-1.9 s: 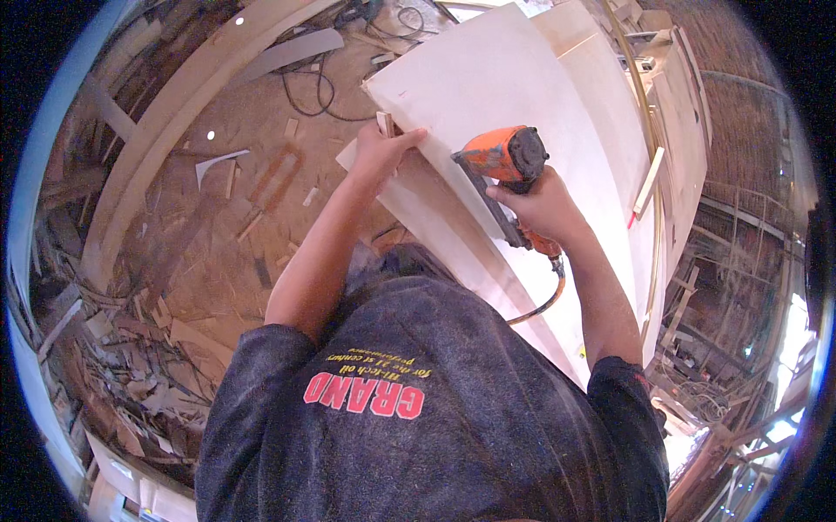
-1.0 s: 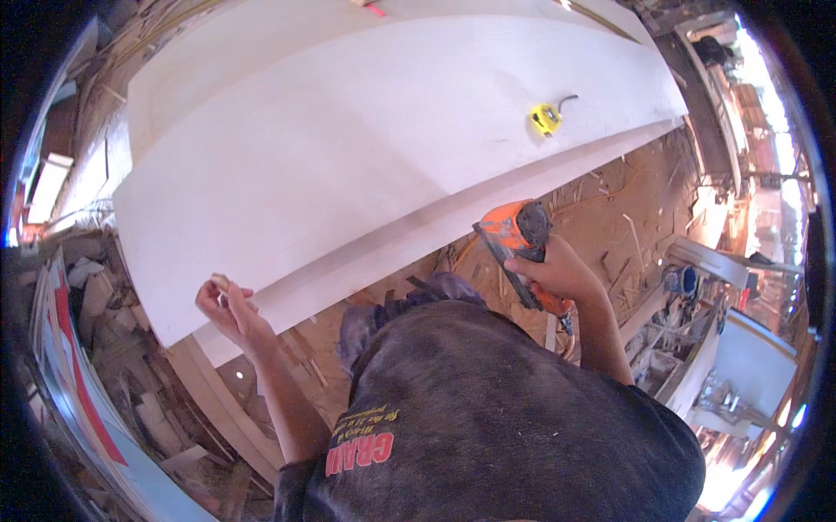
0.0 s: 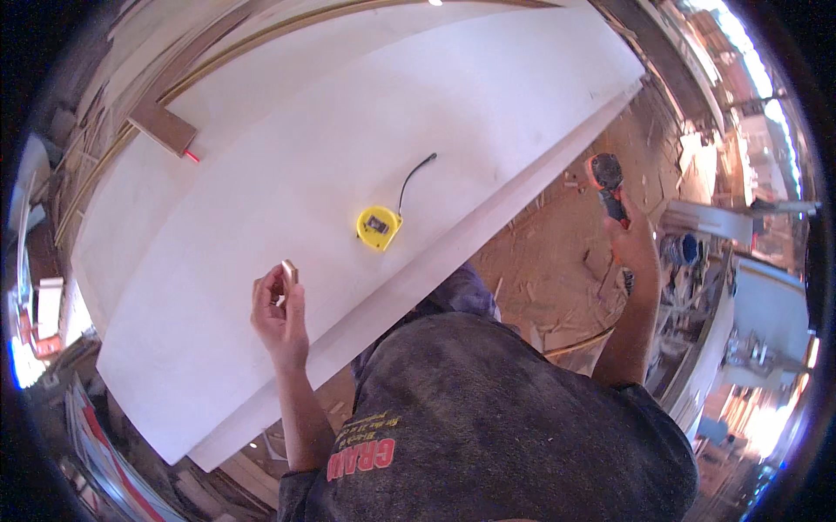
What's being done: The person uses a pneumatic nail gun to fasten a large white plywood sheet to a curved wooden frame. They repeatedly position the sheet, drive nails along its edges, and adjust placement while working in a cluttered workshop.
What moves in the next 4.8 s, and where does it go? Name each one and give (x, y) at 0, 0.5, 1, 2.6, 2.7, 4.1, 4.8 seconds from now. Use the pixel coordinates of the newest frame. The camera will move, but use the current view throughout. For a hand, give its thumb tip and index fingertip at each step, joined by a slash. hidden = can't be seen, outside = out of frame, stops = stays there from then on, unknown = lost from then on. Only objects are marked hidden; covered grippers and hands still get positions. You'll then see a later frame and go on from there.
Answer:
orange pneumatic nail gun: (607, 185) (537, 52) (529, 42) (556, 66) (556, 66) (526, 38) (524, 142)
small wooden block: (289, 274) (406, 288) (473, 234) hidden hidden hidden hidden
left hand: (294, 284)/(281, 267) (396, 285)/(378, 278) (463, 240)/(459, 240) (468, 195)/(462, 182) (468, 195)/(462, 182) (467, 196)/(468, 194) (476, 192)/(485, 191)
right hand: (610, 222)/(621, 192) (550, 76)/(536, 47) (536, 58)/(527, 39) (349, 60)/(335, 44) (352, 56)/(338, 39) (526, 57)/(527, 36) (536, 160)/(526, 146)

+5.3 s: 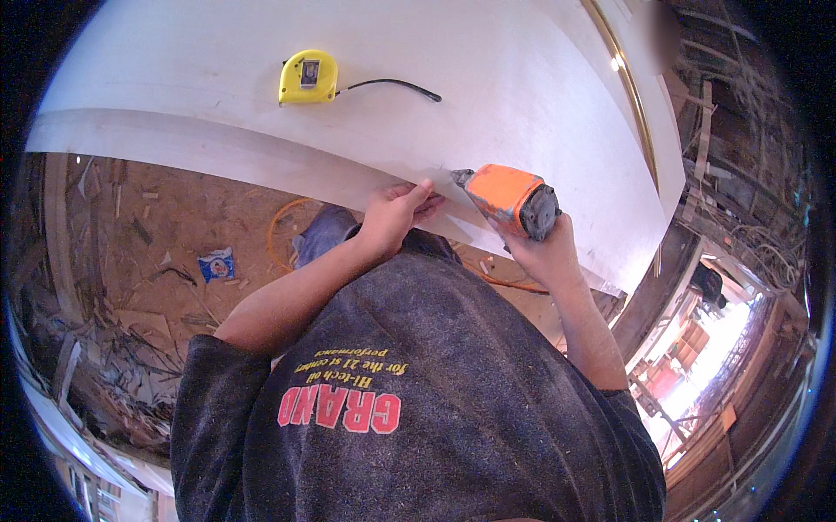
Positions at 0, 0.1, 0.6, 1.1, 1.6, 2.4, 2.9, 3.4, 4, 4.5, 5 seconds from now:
orange pneumatic nail gun: (509, 204) (509, 203) (513, 200) (495, 189) (528, 167) (524, 146) (535, 129) (559, 96) (561, 69) (557, 75) (561, 140)
right hand: (497, 223)/(507, 217) (496, 223)/(508, 217) (496, 221)/(506, 207) (483, 215)/(495, 202) (505, 185)/(514, 172) (514, 165)/(524, 146) (518, 148)/(528, 130) (541, 105)/(550, 106) (545, 76)/(555, 81) (540, 87)/(552, 90) (549, 145)/(557, 152)

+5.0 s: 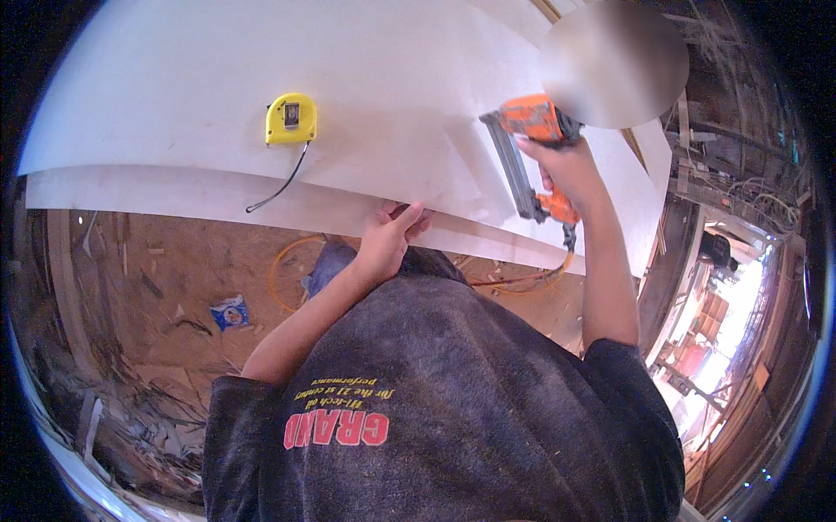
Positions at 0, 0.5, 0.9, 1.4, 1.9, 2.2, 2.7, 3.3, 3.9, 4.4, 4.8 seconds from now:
orange pneumatic nail gun: (533, 137) (587, 225) (592, 230) (590, 238) (605, 194) (603, 163) (588, 164) (593, 167) (592, 181) stops
small wooden block: hidden hidden hidden (253, 190) (363, 222) (479, 239) (483, 233) hidden hidden hidden hidden
left hand: (418, 206)/(419, 199) (376, 202)/(375, 184) (295, 187)/(262, 172) (241, 190)/(226, 181) (349, 225)/(348, 220) (469, 241)/(465, 239) (478, 231)/(472, 225) (487, 226)/(486, 219) (491, 227)/(498, 216) stops
right hand: (522, 144)/(531, 149) (576, 225)/(578, 229) (582, 233)/(581, 234) (582, 239)/(580, 240) (596, 211)/(605, 201) (592, 172)/(612, 152) (570, 174)/(594, 148) (582, 179)/(603, 154) (540, 95)/(550, 69) (540, 88)/(548, 62) (541, 89)/(548, 63)

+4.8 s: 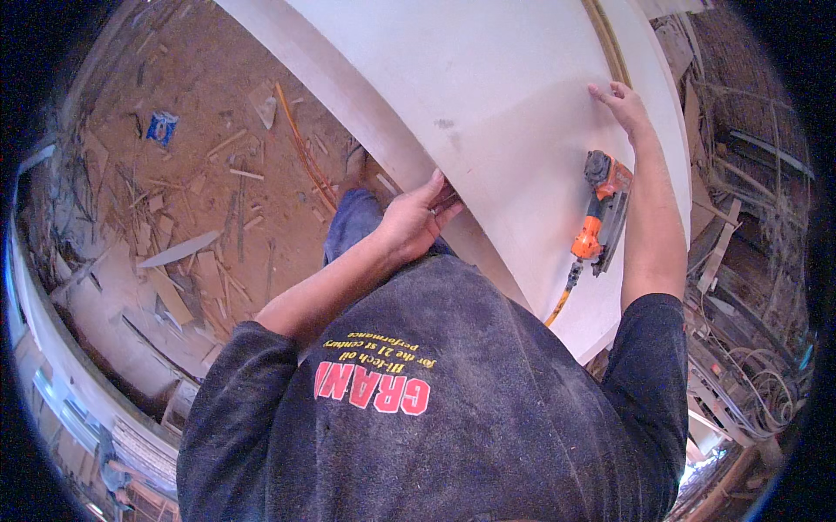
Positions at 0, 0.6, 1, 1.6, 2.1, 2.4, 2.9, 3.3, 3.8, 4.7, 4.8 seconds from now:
orange pneumatic nail gun: (602, 200) (602, 200) (606, 188) (558, 224) (536, 212) (534, 214) (535, 212) (525, 182) (525, 182) (587, 231) (591, 236)
left hand: (437, 170)/(457, 171) (448, 164)/(452, 172) (447, 164)/(451, 176) (448, 166)/(454, 176) (451, 167)/(459, 182) (450, 168)/(457, 181) (451, 170)/(456, 182) (457, 179)/(459, 181) (461, 187)/(461, 187) (473, 190)/(467, 173) (471, 185)/(467, 171)
right hand: (588, 88)/(611, 84) (616, 107)/(638, 110) (577, 210)/(603, 217) (542, 246)/(553, 233) (521, 241)/(531, 220) (520, 241)/(531, 223) (523, 242)/(534, 225) (514, 216)/(526, 200) (513, 215)/(528, 201) (564, 245)/(572, 234) (566, 248)/(573, 237)

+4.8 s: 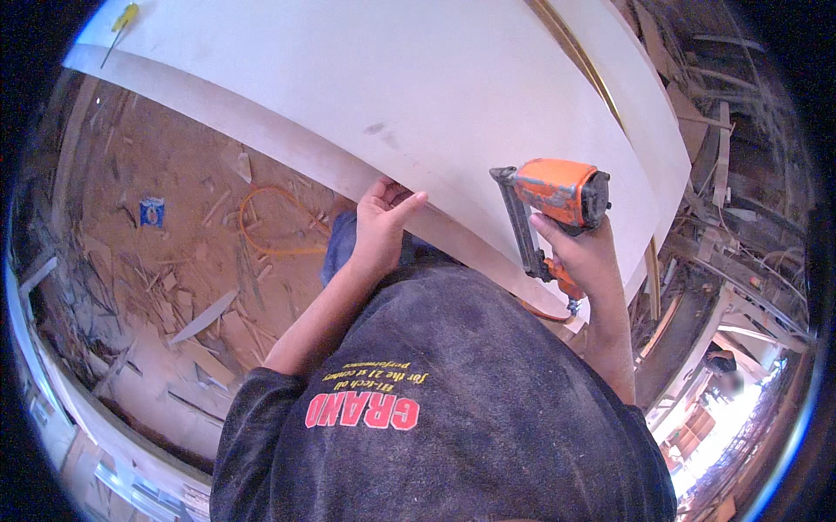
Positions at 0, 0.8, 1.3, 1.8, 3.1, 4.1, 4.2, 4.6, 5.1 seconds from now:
orange pneumatic nail gun: (553, 202) (547, 82) (559, 95) (558, 92) (556, 99) (546, 113) (547, 114) (547, 115) (538, 120)
left hand: (420, 190)/(415, 176) (379, 84)/(368, 52) (418, 86)/(421, 36) (426, 80)/(429, 32) (450, 57)/(453, 14) (472, 45)/(473, 8) stops
right hand: (535, 222)/(543, 206) (530, 84)/(540, 91) (535, 85)/(544, 100) (536, 85)/(547, 104) (532, 95)/(543, 112) (527, 115)/(536, 124) (528, 116)/(537, 124) (529, 116)/(540, 122) (521, 129)/(532, 130)

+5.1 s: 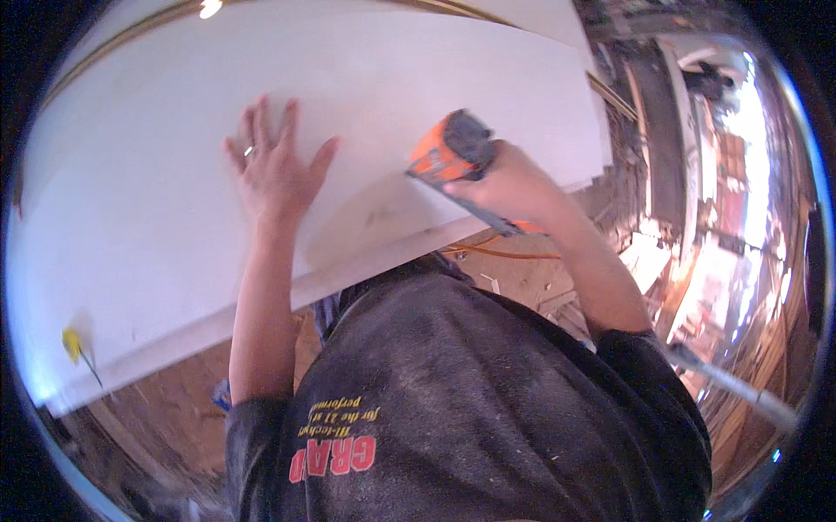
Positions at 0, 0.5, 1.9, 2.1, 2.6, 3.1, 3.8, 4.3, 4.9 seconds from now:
orange pneumatic nail gun: (455, 159) (543, 214) (606, 187) (605, 189) (598, 192) (583, 197) (583, 197) (579, 198) (557, 202)
left hand: (329, 140)/(290, 100) (322, 145)/(293, 106) (497, 203)/(518, 184) (501, 202)/(522, 184) (466, 223)/(486, 200) (450, 221)/(475, 206) (454, 220)/(479, 206) (459, 227)/(480, 203) (278, 198)/(242, 174)
right hand: (452, 191)/(456, 169) (540, 239)/(540, 223) (601, 193)/(599, 187) (600, 192)/(598, 188) (589, 196)/(587, 190) (576, 203)/(573, 198) (574, 203)/(571, 197) (568, 205)/(569, 197) (549, 213)/(550, 199)

